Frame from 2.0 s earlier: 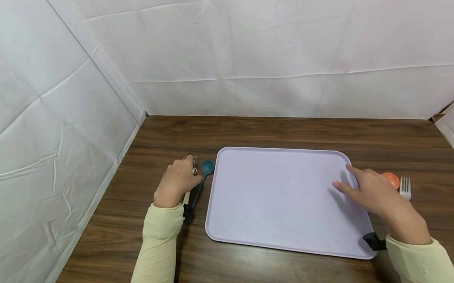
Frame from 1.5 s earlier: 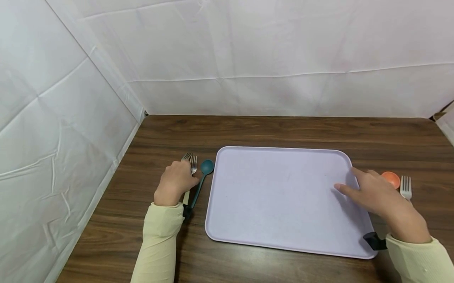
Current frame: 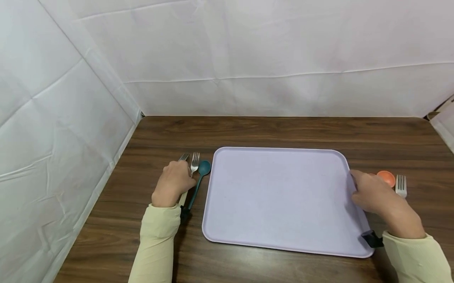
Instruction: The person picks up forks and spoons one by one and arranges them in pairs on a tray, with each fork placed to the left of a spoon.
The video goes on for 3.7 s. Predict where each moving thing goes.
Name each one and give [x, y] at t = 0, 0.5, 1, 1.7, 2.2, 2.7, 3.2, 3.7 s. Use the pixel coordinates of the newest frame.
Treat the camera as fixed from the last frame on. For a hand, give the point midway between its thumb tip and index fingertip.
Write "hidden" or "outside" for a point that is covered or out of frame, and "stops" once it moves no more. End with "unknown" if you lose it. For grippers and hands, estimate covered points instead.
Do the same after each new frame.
fork with yellow handle: [188, 183] [196, 181] [200, 177] [209, 180] [212, 180] [214, 176] [215, 182] [214, 188]
left hand: [190, 179] [196, 178] [204, 171] [213, 172] [215, 172] [218, 169] [218, 173] [217, 179]

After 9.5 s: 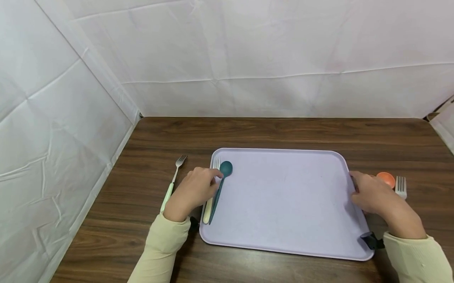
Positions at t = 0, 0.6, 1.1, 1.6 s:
left hand: [222, 180] [226, 190] [230, 190] [231, 185]

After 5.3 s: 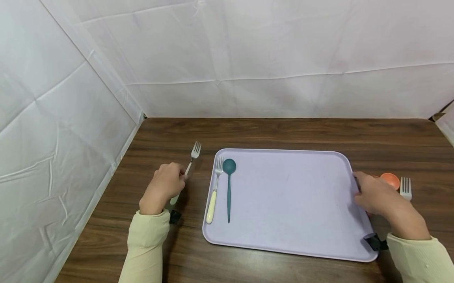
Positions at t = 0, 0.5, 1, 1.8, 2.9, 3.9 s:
fork with light green handle: [185, 175] [192, 173] [199, 172] [210, 176] [233, 183] [258, 189]
left hand: [191, 175] [197, 176] [205, 176] [215, 175] [237, 180] [260, 189]

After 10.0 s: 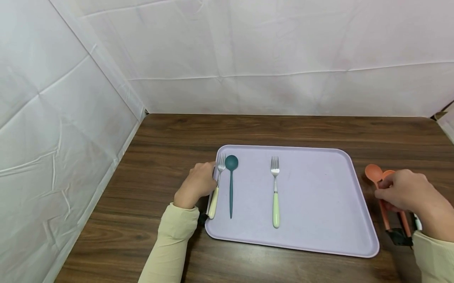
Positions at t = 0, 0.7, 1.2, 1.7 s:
orange spoon: [382, 202] [371, 194] [363, 192] [356, 191]
right hand: [374, 192] [363, 182] [353, 180] [348, 179]

